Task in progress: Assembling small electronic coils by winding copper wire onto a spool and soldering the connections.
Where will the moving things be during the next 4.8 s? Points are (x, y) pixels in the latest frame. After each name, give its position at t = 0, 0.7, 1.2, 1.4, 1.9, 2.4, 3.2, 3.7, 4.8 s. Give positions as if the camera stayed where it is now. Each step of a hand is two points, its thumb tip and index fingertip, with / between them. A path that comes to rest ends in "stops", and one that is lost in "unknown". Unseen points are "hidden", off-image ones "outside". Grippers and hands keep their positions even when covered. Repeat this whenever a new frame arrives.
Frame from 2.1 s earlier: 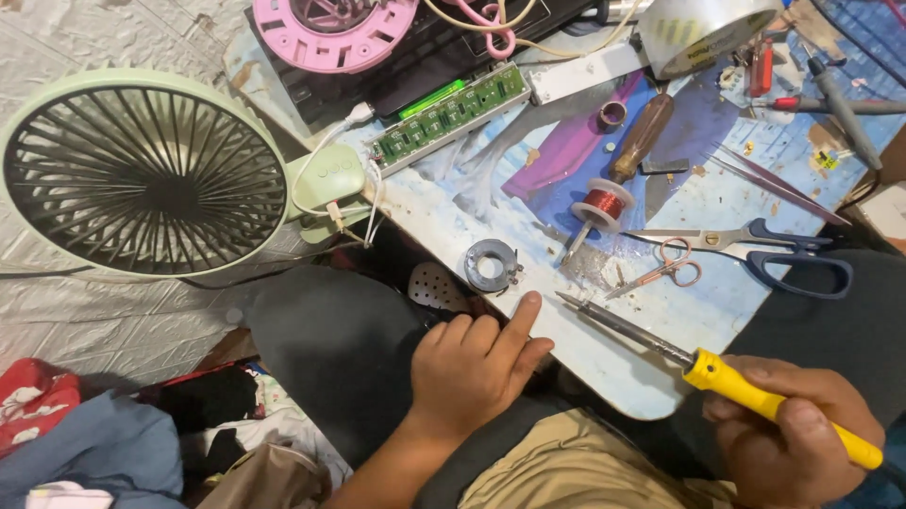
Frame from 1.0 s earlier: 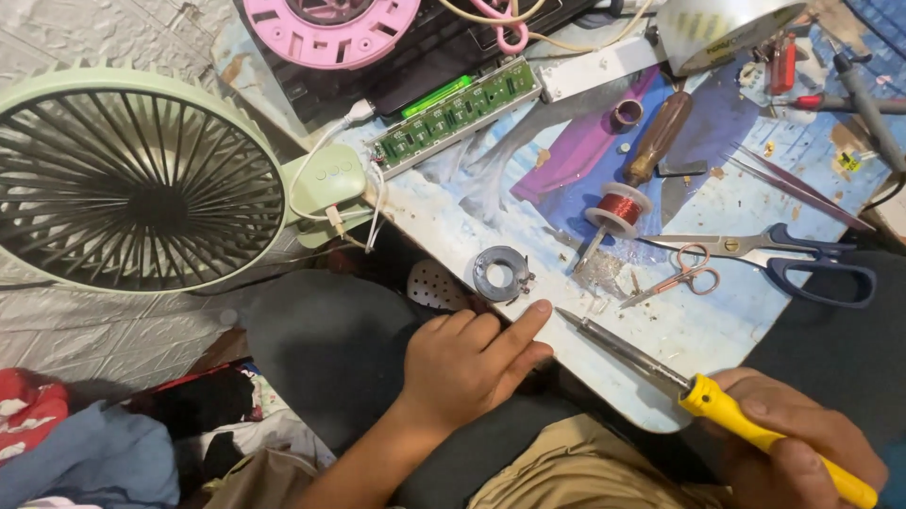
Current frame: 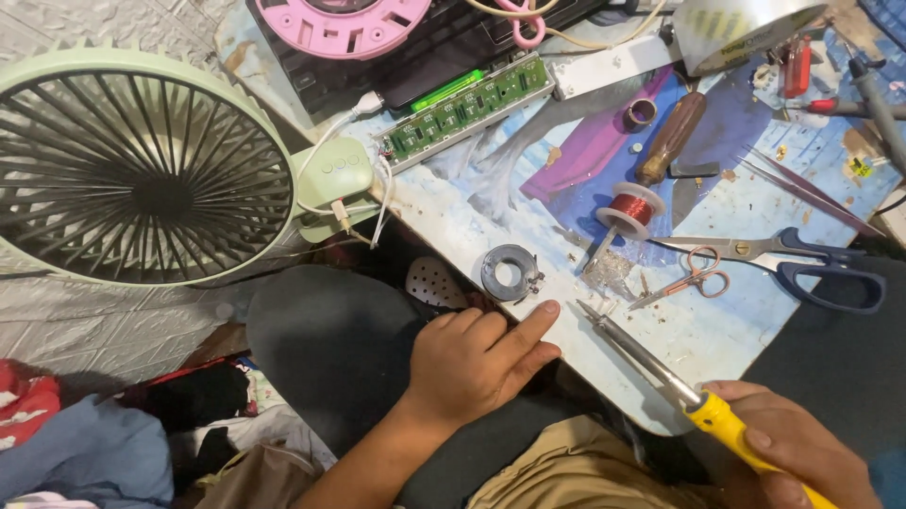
yellow-handled soldering iron: (711, 413) (692, 421) (690, 420) (689, 420) (692, 420) (700, 427) (702, 412) (693, 410) (688, 413)
left hand: (556, 350)/(555, 303) (558, 350)/(555, 306) (559, 352)/(555, 309) (551, 366)/(544, 314) (541, 342)/(537, 311) (539, 354)/(543, 333) (548, 356)/(560, 341) (547, 345)/(557, 338) (554, 334)/(550, 319)
right hand: (781, 461)/(749, 425) (756, 471)/(727, 433) (751, 473)/(726, 436) (752, 477)/(726, 440) (758, 476)/(727, 437) (767, 482)/(737, 443) (773, 461)/(739, 425) (761, 460)/(729, 422) (752, 460)/(720, 430)

